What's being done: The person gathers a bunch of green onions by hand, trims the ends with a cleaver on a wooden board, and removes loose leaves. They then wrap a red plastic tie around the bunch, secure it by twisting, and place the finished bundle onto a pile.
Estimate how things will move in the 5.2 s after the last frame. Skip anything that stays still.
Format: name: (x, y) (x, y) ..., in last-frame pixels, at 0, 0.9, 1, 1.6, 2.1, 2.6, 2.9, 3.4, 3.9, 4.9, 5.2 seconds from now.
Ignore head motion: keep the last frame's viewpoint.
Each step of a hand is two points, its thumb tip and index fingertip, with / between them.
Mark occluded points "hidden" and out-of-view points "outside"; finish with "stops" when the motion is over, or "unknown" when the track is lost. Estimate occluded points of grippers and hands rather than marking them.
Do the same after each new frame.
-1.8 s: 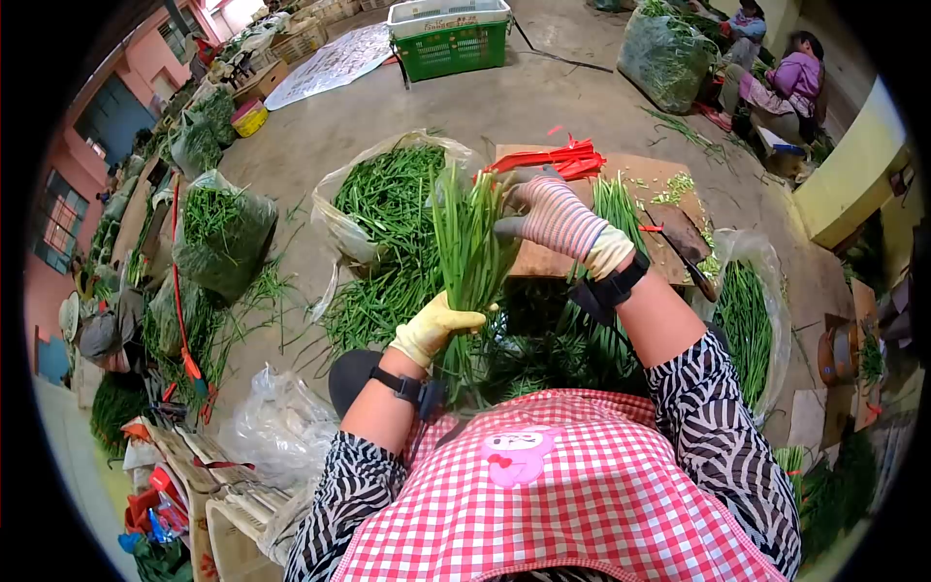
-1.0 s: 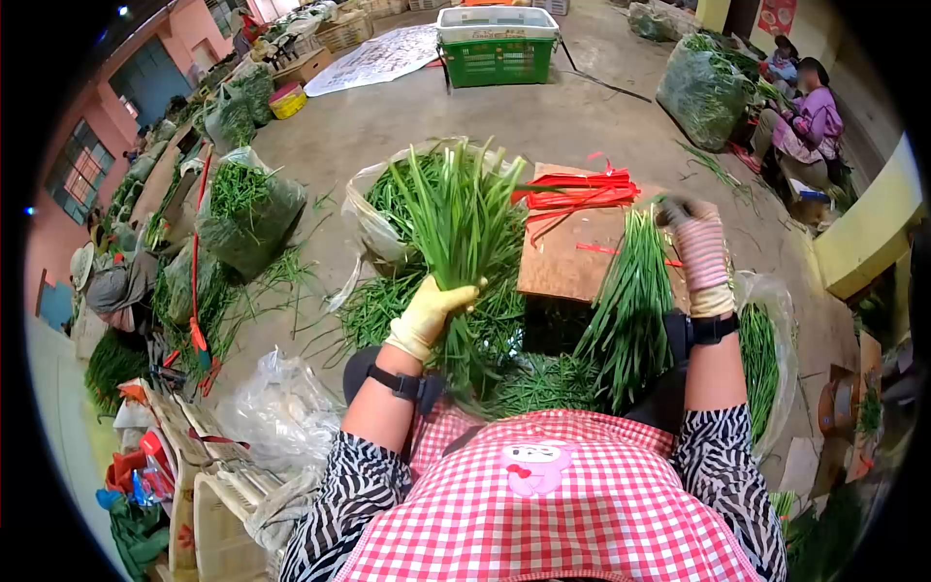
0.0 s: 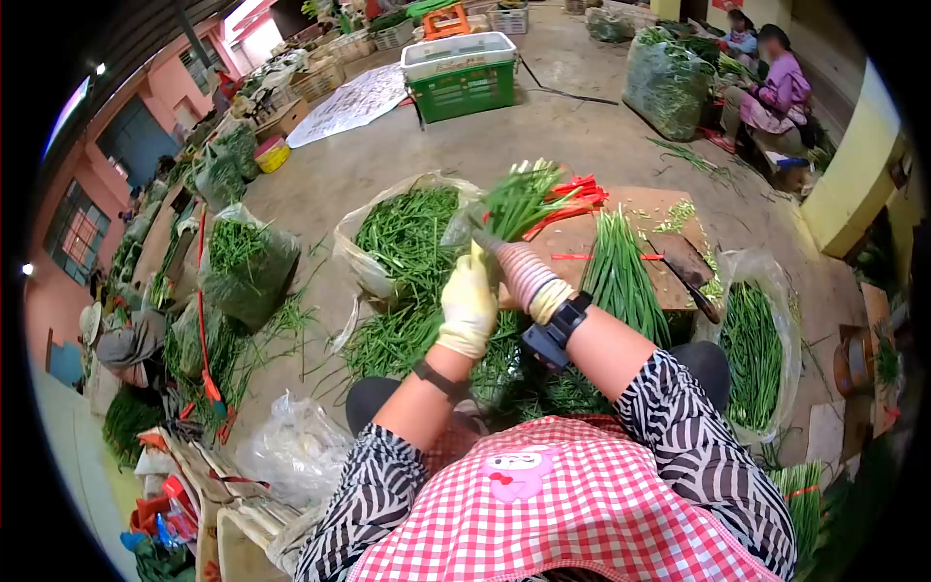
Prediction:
large bunch of green onions: (503, 218) (476, 298) (469, 294) (465, 290) (482, 299) (484, 298) (481, 299) (481, 299) (490, 303) stops
left hand: (490, 282)/(476, 245) (488, 340)/(498, 327) (486, 333)/(492, 327) (479, 328)/(484, 320) (495, 337)/(503, 328) (495, 335)/(501, 325) (494, 331)/(500, 327) (494, 330)/(500, 327) (500, 337)/(503, 335) (496, 341)/(501, 337) (504, 349)/(513, 341)
right hand: (475, 237)/(476, 247) (515, 227)/(511, 209) (523, 223)/(518, 214) (556, 284)/(545, 255) (527, 267)/(530, 273) (550, 239)/(544, 248) (559, 233)/(554, 240) (551, 237)/(552, 247) (544, 231)/(547, 229) (573, 219)/(579, 214) (525, 255)/(525, 210)

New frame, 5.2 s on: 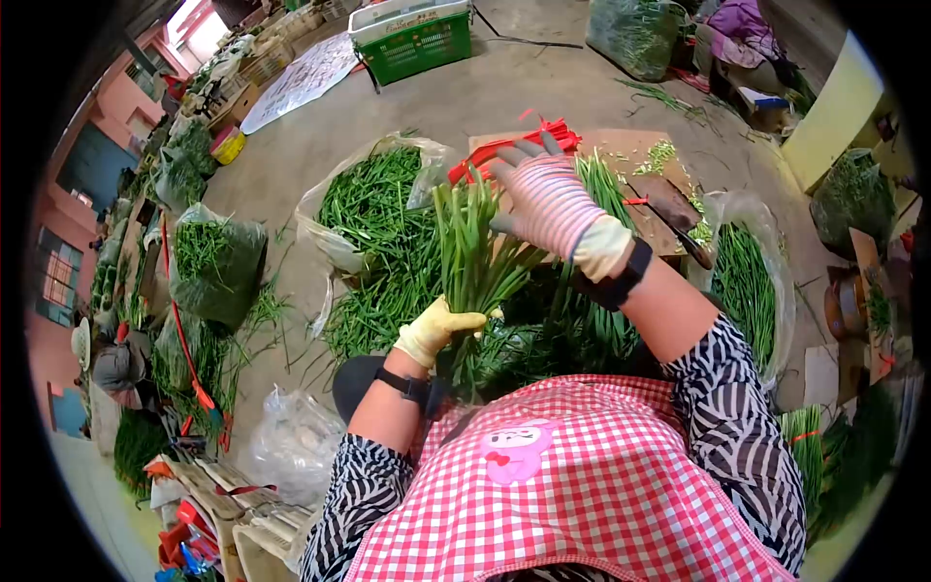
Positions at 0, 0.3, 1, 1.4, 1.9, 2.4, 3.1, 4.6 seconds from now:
left hand: (486, 318)/(495, 307) (475, 321)/(492, 310) (479, 328)/(496, 305) (473, 324)/(490, 305) (480, 314)/(493, 290) (479, 322)/(493, 299) (482, 325)/(493, 301) (479, 315)/(492, 281)
right hand: (498, 213)/(493, 163) (502, 232)/(496, 212) (510, 229)/(513, 226) (546, 163)/(539, 161) (505, 233)/(491, 195) (509, 195)/(507, 195) (522, 186)/(523, 158) (531, 178)/(526, 193)

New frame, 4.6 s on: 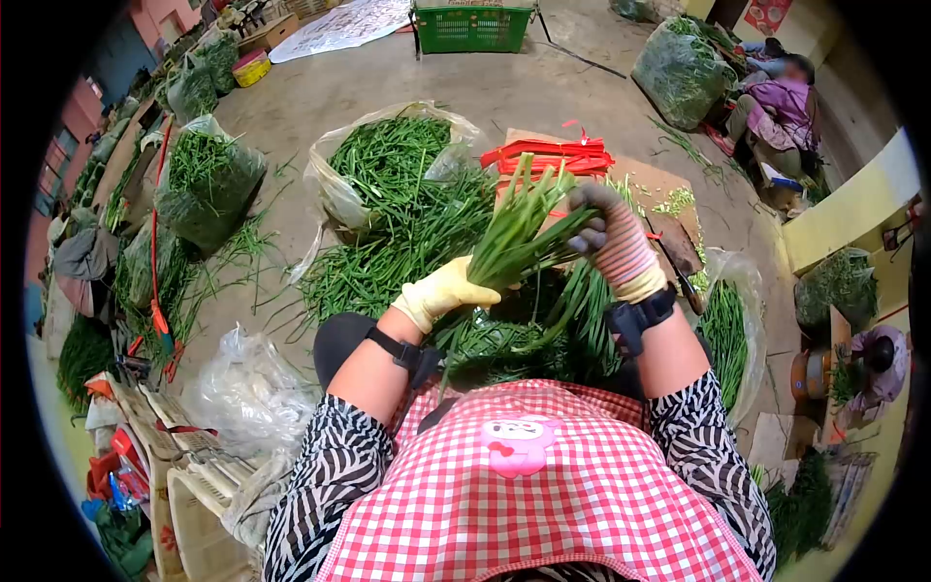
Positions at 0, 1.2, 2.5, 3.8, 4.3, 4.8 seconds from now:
large bunch of green onions: (506, 250) (508, 247) (510, 248) (499, 249) (485, 229) (546, 251)
left hand: (499, 301)/(516, 271) (496, 292)/(504, 271) (500, 296)/(509, 275) (483, 274)/(497, 250) (502, 266)/(509, 245) (550, 293)/(532, 254)
right hand: (598, 186)/(587, 197) (576, 199)/(577, 183) (556, 215)/(548, 178) (596, 219)/(592, 229) (572, 231)/(566, 215) (533, 221)/(532, 223)

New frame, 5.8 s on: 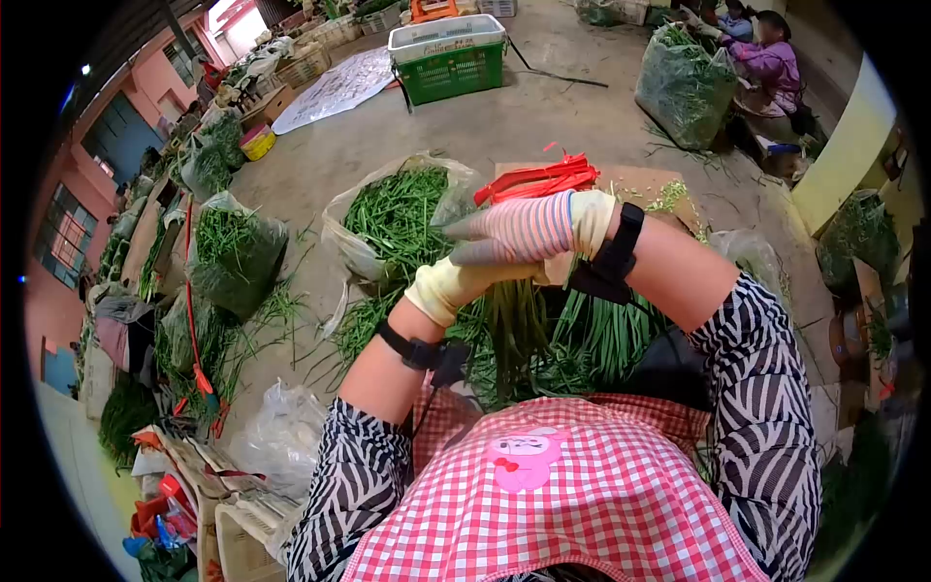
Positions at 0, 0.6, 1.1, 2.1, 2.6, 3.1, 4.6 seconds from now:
large bunch of green onions: (514, 313) (444, 261) (417, 262) (427, 268) (408, 270) (419, 269) (429, 283)
left hand: (537, 270)/(546, 255) (379, 187)/(388, 179) (347, 199)/(353, 195) (348, 210)/(354, 210) (291, 226)/(297, 215) (307, 223)/(306, 217) (312, 240)/(304, 237)
right hand: (470, 239)/(457, 213) (488, 260)/(474, 237) (456, 261)/(448, 240) (457, 259)/(457, 258) (528, 281)/(524, 279) (473, 272)/(475, 255) (502, 263)/(499, 259)

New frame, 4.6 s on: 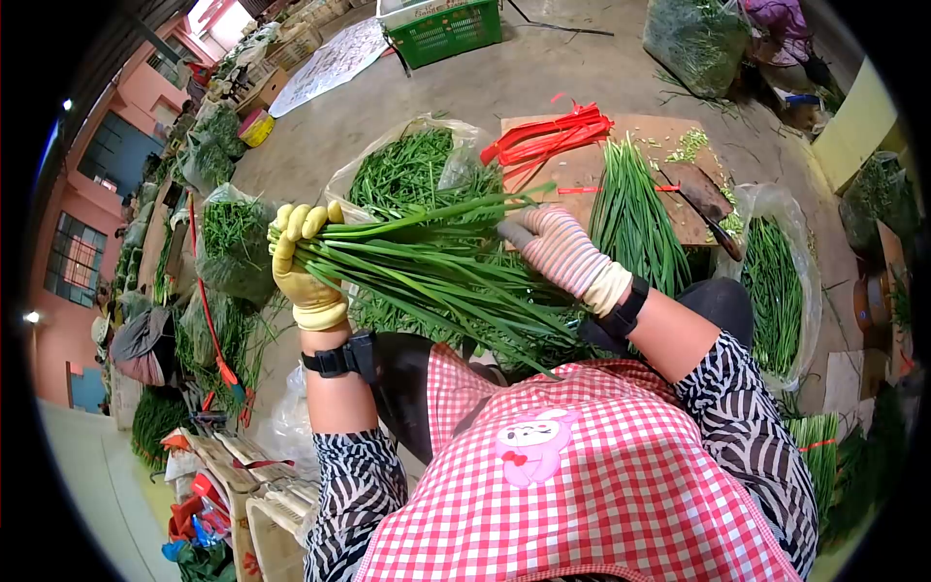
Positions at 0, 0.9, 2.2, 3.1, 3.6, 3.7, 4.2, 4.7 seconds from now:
large bunch of green onions: (419, 269) (419, 270) (538, 215) (616, 237) (632, 257) stops
small bunch of green onions: hidden hidden hidden hidden hidden hidden (783, 341) (826, 312)
left hand: (289, 236)/(282, 233) (299, 240)/(295, 231) (493, 49)/(493, 49) (588, 181)/(588, 172) (643, 181)/(651, 176) (645, 193)/(652, 190) stops
right hand: (506, 234)/(504, 228) (480, 260)/(484, 260) (474, 166)/(474, 140) (614, 176)/(638, 178) (642, 192)/(642, 198) (707, 185)/(701, 192) (776, 353)/(792, 354) (819, 342)/(818, 348)

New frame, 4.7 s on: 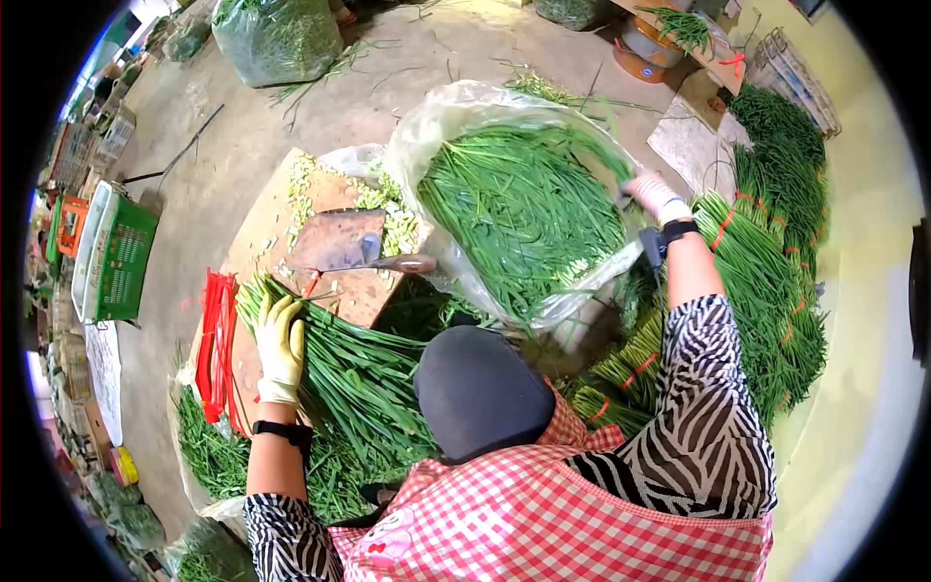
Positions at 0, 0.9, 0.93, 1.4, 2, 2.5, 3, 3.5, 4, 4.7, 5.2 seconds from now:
small bunch of green onions: (599, 153) (488, 226) (452, 255) (299, 542) (294, 555) (277, 543) (280, 528) (293, 528) (281, 544) (276, 536) (279, 530)
left hand: (298, 322)/(297, 305) (332, 426)/(269, 357) (341, 454)/(270, 393) (320, 536)/(324, 515) (275, 542)/(284, 536) (274, 542)/(282, 523) (278, 529)/(293, 512) (298, 524)/(300, 509) (281, 545)/(291, 533) (276, 538)/(290, 528) (281, 525)/(291, 518)
right hand: (619, 192)/(624, 194) (581, 299)/(590, 288) (559, 331)/(570, 312) (264, 547)/(253, 496) (222, 508)/(219, 483) (236, 531)/(226, 510) (247, 513)/(243, 494) (274, 515)/(268, 499) (225, 488)/(223, 468) (236, 542)/(237, 517) (247, 542)/(229, 515)

